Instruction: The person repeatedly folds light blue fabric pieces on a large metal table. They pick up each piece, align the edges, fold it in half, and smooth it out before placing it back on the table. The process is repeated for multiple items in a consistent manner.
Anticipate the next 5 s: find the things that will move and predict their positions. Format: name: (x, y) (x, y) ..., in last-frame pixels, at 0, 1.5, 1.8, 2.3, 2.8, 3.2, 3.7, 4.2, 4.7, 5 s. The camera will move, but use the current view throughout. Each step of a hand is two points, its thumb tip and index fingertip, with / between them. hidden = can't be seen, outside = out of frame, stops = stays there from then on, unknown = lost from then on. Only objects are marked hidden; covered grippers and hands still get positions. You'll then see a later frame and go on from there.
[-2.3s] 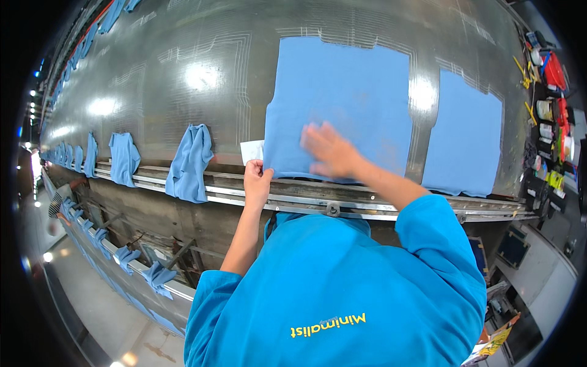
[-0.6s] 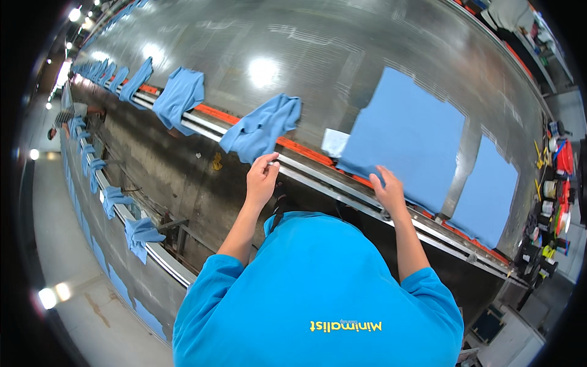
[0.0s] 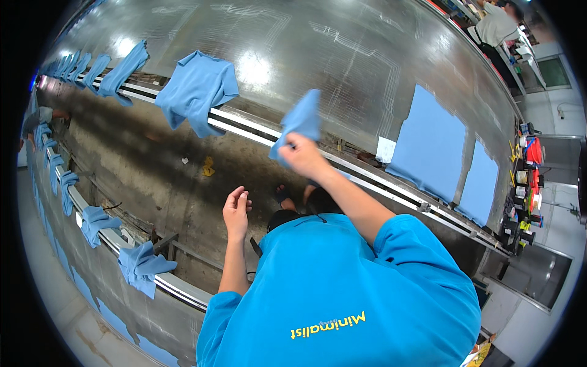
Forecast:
light blue fabric piece: (300, 124) (205, 196) (195, 186) (225, 189) (249, 182) (243, 173) (264, 163) (306, 142) (327, 132) (336, 113)
left hand: (243, 194)/(243, 186) (178, 200)/(178, 204) (182, 185)/(187, 188) (198, 201)/(201, 203) (229, 195)/(232, 197) (222, 181)/(226, 177) (255, 178)/(255, 185) (254, 94)/(269, 97) (277, 90)/(281, 93) (284, 64)/(286, 66)
right hand: (282, 150)/(285, 149) (222, 191)/(232, 188) (309, 119)/(311, 120) (376, 77)/(374, 76) (369, 77)/(370, 77) (379, 87)/(378, 94) (319, 220)/(332, 202) (354, 174)/(355, 173) (371, 142)/(364, 139) (399, 119)/(392, 115)

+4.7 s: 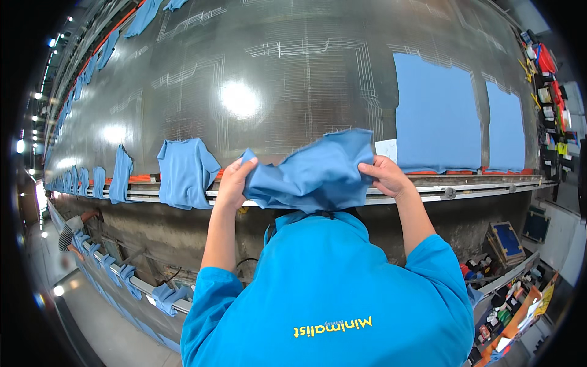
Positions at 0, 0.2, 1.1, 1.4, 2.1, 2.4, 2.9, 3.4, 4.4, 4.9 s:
light blue fabric piece: (314, 174) (312, 153) (309, 102) stops
left hand: (247, 156)/(254, 154) (239, 126)/(243, 125) (249, 63)/(251, 68) (247, 67)/(250, 71) (249, 71)/(251, 76) (248, 71)/(249, 76) (248, 73)/(249, 78) (250, 73)/(249, 80) (248, 71)/(249, 77) (248, 69)/(249, 74)
right hand: (364, 161)/(357, 157) (386, 120)/(377, 118) (365, 63)/(362, 66) (365, 63)/(362, 66) (364, 70)/(365, 79) (363, 71)/(364, 81) (367, 68)/(370, 74) (366, 70)/(369, 79) (371, 65)/(371, 67) (372, 65)/(371, 68)

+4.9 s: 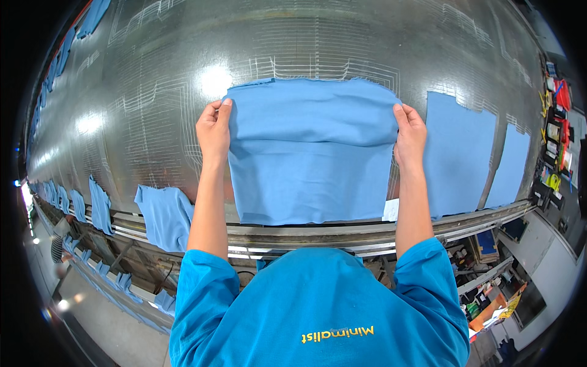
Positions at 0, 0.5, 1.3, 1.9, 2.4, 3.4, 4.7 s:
light blue fabric piece: (311, 151) (311, 152) (319, 152) (316, 149) (316, 148) (309, 162) (291, 154)
left hand: (227, 100)/(229, 103) (229, 106)/(227, 108) (355, 82)/(353, 76) (349, 73)/(343, 72) (256, 83)/(252, 82) (234, 214)/(229, 203) (236, 97)/(234, 95)
right hand: (397, 105)/(393, 104) (393, 106)/(389, 106) (387, 110)/(387, 112) (388, 109)/(387, 112) (395, 147)/(395, 148) (383, 217)/(384, 214) (277, 76)/(277, 72)

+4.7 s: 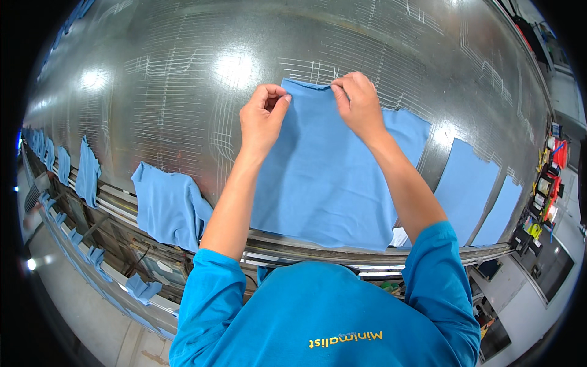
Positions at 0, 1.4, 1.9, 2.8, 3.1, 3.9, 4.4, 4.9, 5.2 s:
light blue fabric piece: (330, 170) (335, 167) (343, 169) (345, 173) (346, 172) (351, 169) stops
left hand: (286, 97)/(284, 94) (284, 91)/(285, 82) (250, 104)/(247, 96) (361, 143)/(361, 103) (380, 146)/(388, 114) (393, 106)/(386, 101) (391, 104)/(384, 97) (390, 103)/(385, 95) (391, 164)/(406, 129)
right hand: (333, 88)/(335, 84) (301, 122)/(315, 86) (279, 143)/(283, 107) (396, 224)/(398, 215) (399, 220)/(400, 212) (411, 188)/(409, 184) (408, 191)/(406, 186) stops

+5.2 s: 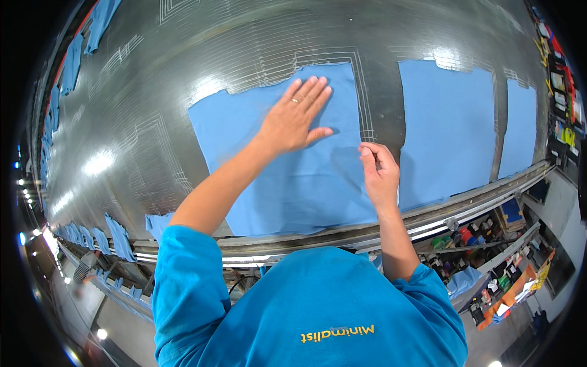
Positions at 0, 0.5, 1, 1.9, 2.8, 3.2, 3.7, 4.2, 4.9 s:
light blue fabric piece: (287, 153) (285, 156) (284, 158) (284, 157) (292, 152) (290, 154) (284, 167) (286, 163) (286, 162)
left hand: (332, 128)/(328, 84) (328, 118)/(305, 78) (319, 130)/(309, 86) (266, 101)/(233, 73) (350, 100)/(343, 60) (266, 117)/(247, 95) (221, 211)/(222, 216) (225, 215)/(226, 216) (274, 160)/(259, 129)
right hand: (364, 150)/(362, 146) (364, 151)/(360, 148) (360, 152)/(356, 148) (360, 155)/(357, 152) (373, 179)/(373, 174) (362, 209)/(370, 205) (368, 205)/(368, 199) (372, 200)/(373, 196) (352, 175)/(357, 171)

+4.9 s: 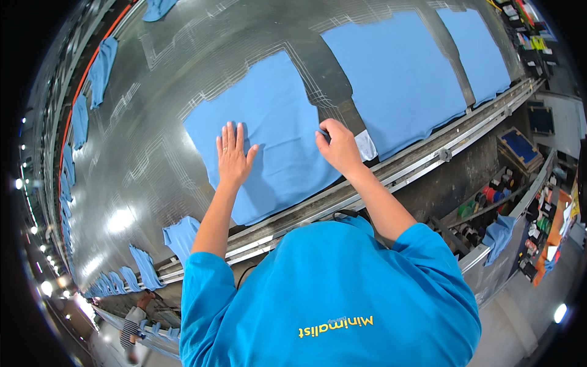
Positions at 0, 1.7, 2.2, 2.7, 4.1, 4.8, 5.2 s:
light blue fabric piece: (263, 140) (263, 148) (256, 147) (257, 145) (260, 154) stops
light blue fabric piece: (182, 237) (182, 237) (182, 237) (182, 237) (182, 237) (197, 238) (237, 288)
left hand: (257, 146)/(239, 125) (245, 216)/(240, 208) (234, 221)/(229, 219) (220, 181)/(217, 184) (230, 253)/(229, 248) (189, 252)/(188, 253) (202, 273)/(208, 273)
right hand: (318, 132)/(322, 128) (277, 101)/(280, 70) (246, 83)/(244, 54) (282, 199)/(259, 185) (283, 216)/(267, 203) (217, 243)/(223, 240) (272, 290)/(269, 275)

